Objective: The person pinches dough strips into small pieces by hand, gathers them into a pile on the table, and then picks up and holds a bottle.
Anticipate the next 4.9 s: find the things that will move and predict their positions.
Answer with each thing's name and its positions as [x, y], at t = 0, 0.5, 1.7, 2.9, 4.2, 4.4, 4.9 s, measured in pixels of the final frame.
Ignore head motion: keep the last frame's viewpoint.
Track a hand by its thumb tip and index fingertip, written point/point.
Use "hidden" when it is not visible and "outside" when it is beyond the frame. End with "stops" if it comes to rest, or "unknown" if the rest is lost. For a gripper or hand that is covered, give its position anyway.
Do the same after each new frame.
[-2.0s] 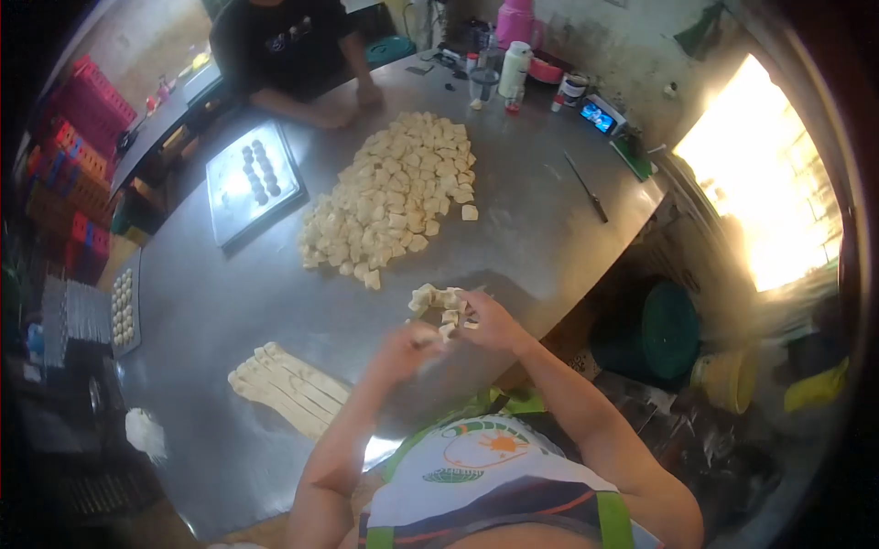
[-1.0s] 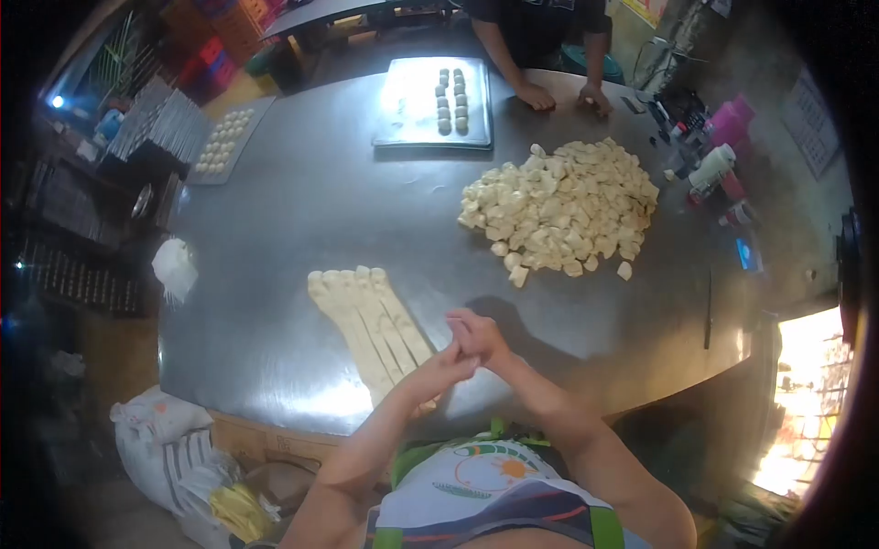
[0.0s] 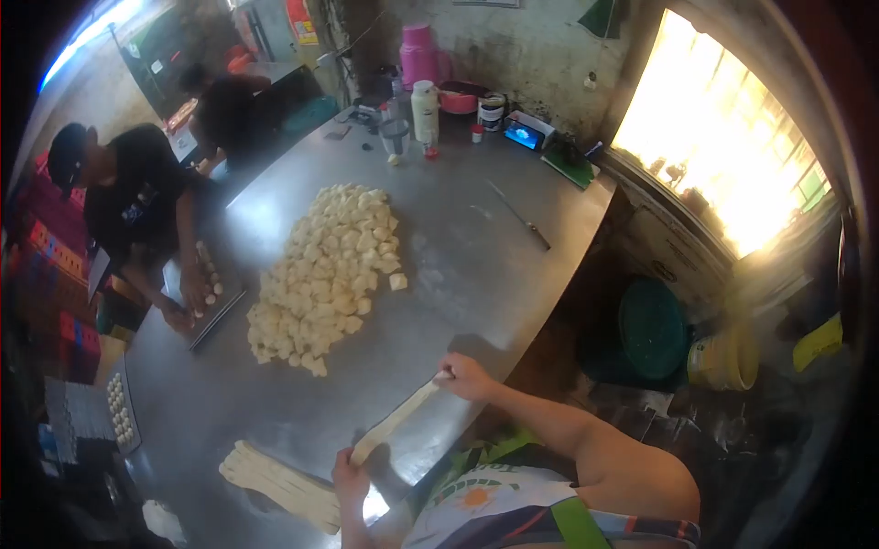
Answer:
long dough strip: [396, 419] [371, 452] [375, 438] [376, 428] [367, 436] [367, 425] [356, 431]
left hand: [361, 461]/[350, 449] [412, 452]/[405, 425] [369, 427]/[366, 409] [375, 422]/[376, 408] [363, 426]/[362, 415] [370, 423]/[372, 422] [367, 425]/[368, 413]
right hand: [434, 380]/[441, 368] [359, 456]/[364, 447] [368, 436]/[372, 417] [382, 426]/[379, 407] [362, 447]/[356, 427] [361, 425]/[365, 408] [355, 443]/[351, 422]

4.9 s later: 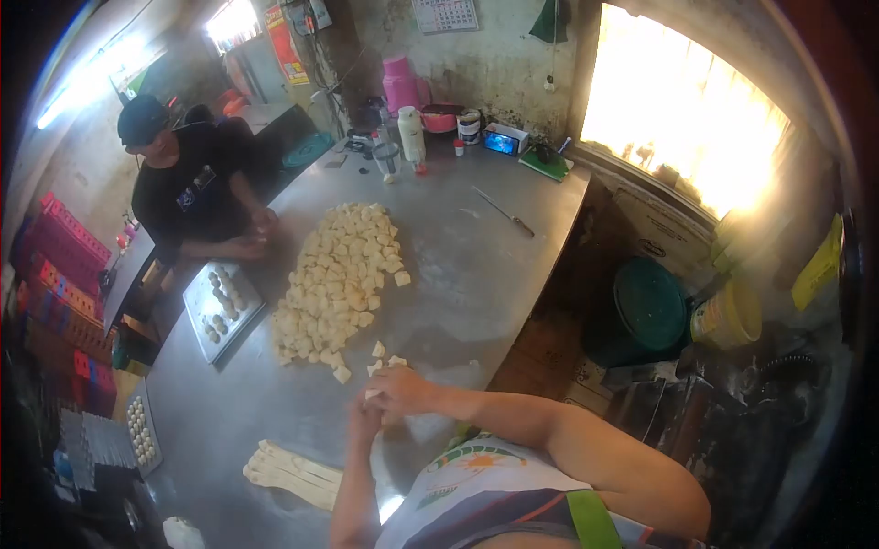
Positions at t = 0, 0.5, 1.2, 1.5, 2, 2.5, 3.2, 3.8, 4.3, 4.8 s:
long dough strip: [374, 404] [384, 399] [366, 396] [388, 399] [352, 412] [389, 401] [399, 405] [397, 403] [386, 388] [367, 393]
left hand: [384, 399]/[383, 389] [385, 388]/[381, 371] [375, 386]/[372, 370] [393, 393]/[390, 392] [290, 392]/[293, 394] [400, 398]/[395, 384] [402, 400]/[403, 397] [405, 408]/[402, 397] [396, 399]/[392, 387] [374, 390]/[371, 374]
right hand: [372, 409]/[368, 391] [385, 405]/[377, 390] [372, 408]/[363, 389] [400, 374]/[404, 358] [399, 420]/[386, 405] [385, 387]/[387, 373] [393, 377]/[397, 364] [394, 382]/[400, 369] [382, 391]/[383, 378] [367, 406]/[364, 391]

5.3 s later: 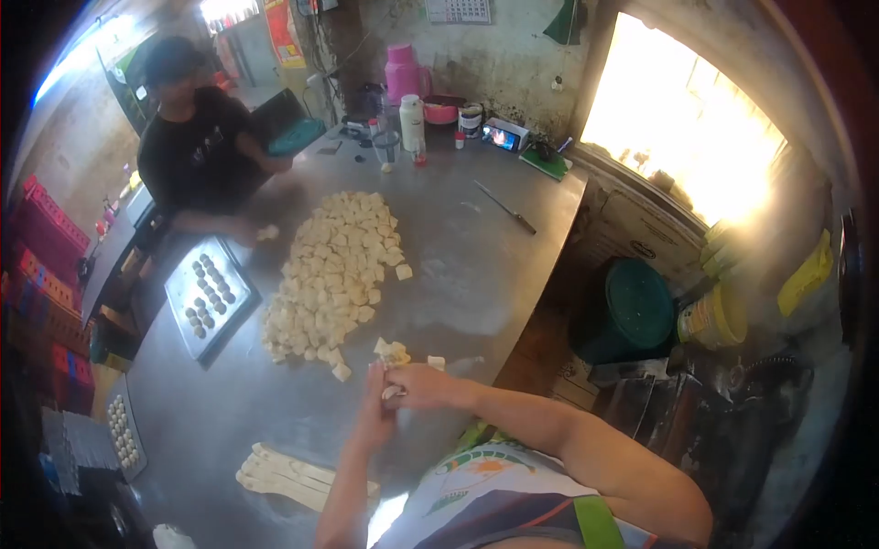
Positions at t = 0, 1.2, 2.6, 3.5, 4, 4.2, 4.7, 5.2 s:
long dough strip: hidden [288, 471] [418, 409] [401, 425] [411, 418] [409, 413] [397, 417] [398, 411]
handful of dough pieces: [394, 354] [297, 251] hidden hidden hidden hidden hidden hidden
left hand: [384, 393]/[386, 377] [307, 375]/[283, 355] [384, 458]/[359, 449] [392, 391]/[380, 368] [414, 401]/[413, 397] [421, 413]/[423, 399] [418, 401]/[417, 387] [413, 383]/[410, 374]
right hand: [390, 397]/[391, 381] [325, 300]/[331, 255] [454, 352]/[463, 341] [369, 390]/[372, 378] [409, 392]/[408, 376] [421, 379]/[428, 366] [415, 373]/[420, 363] [411, 382]/[407, 360]

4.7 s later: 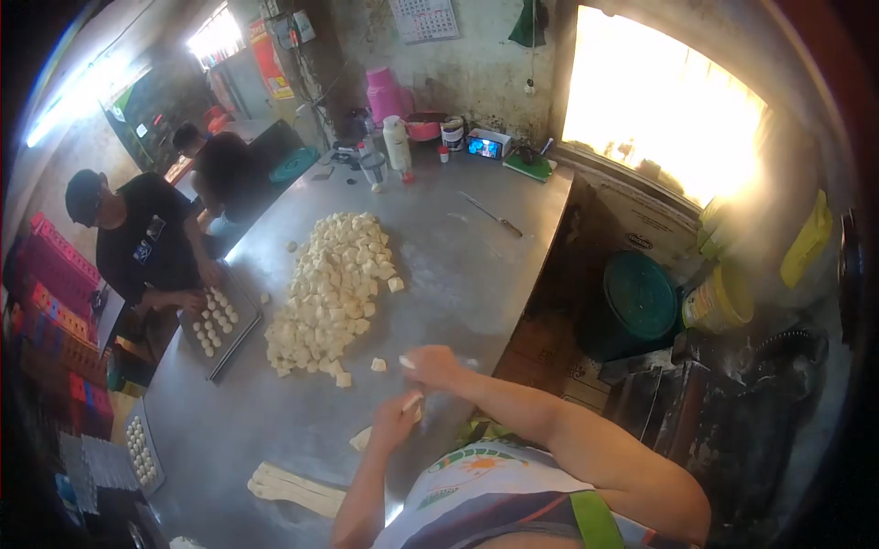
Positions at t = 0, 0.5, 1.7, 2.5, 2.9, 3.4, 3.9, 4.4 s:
long dough strip: [389, 419] [389, 413] [380, 412] [385, 422] [377, 402] [387, 402] [385, 399] [405, 408]
left hand: [409, 403]/[408, 390] [406, 387]/[403, 379] [397, 395]/[396, 390] [402, 410]/[404, 398] [385, 401]/[385, 386] [388, 391]/[385, 377] [392, 401]/[383, 378] [406, 401]/[407, 398]
right hand: [404, 376]/[410, 367] [397, 383]/[394, 364] [384, 394]/[384, 381] [397, 379]/[405, 367] [379, 410]/[376, 396] [386, 404]/[386, 391] [399, 379]/[403, 365] [401, 370]/[404, 358]

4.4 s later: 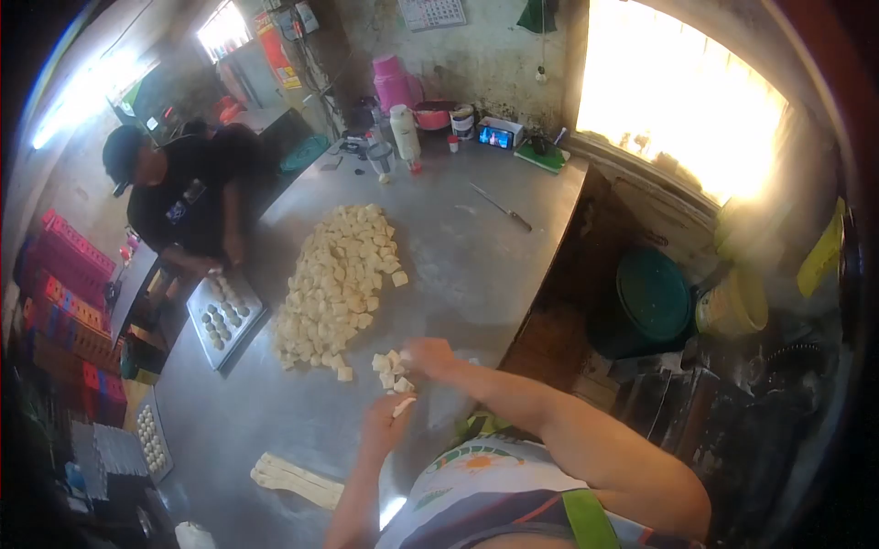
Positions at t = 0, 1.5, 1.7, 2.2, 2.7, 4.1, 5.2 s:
long dough strip: [400, 408] [358, 391] [395, 412] [380, 392] [374, 395] [373, 399] hidden
handful of dough pieces: [391, 371] [391, 371] [391, 371] [391, 371] [391, 371] [391, 371] [303, 322]
left hand: [402, 401]/[403, 397] [372, 394]/[375, 378] [395, 414]/[401, 404] [390, 399]/[390, 385] [379, 393]/[376, 375] [380, 406]/[383, 404] [318, 349]/[329, 343]
right hand: [400, 369]/[403, 356] [362, 408]/[354, 387] [391, 388]/[394, 373] [375, 395]/[376, 384] [375, 408]/[376, 395] [367, 397]/[372, 385] [326, 339]/[319, 308]

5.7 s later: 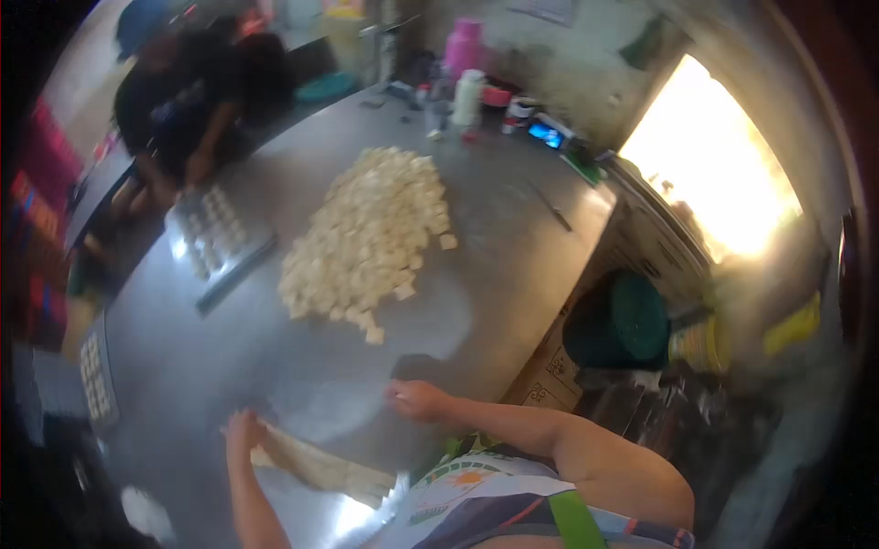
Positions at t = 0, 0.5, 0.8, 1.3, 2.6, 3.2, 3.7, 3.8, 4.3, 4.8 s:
long dough strip: [316, 454] [417, 426] [423, 396] [436, 408] [435, 413] [421, 412] [414, 409] [422, 409] [407, 410] [406, 408]
left hand: [262, 431]/[254, 416] [390, 407]/[368, 374] [381, 458]/[359, 456] [414, 442]/[403, 413] [459, 402]/[468, 386] [457, 403]/[460, 389] [443, 391]/[437, 377] [460, 403]/[457, 381] [434, 395]/[438, 381] [421, 388]/[425, 377]
right hand: [391, 404]/[389, 396] [427, 380]/[432, 363] [478, 362]/[483, 352] [476, 380]/[481, 371] [451, 355]/[455, 345] [446, 356]/[455, 347] [437, 361]/[441, 357] [451, 358]/[456, 353] [430, 365]/[433, 354] [432, 394]/[425, 372]

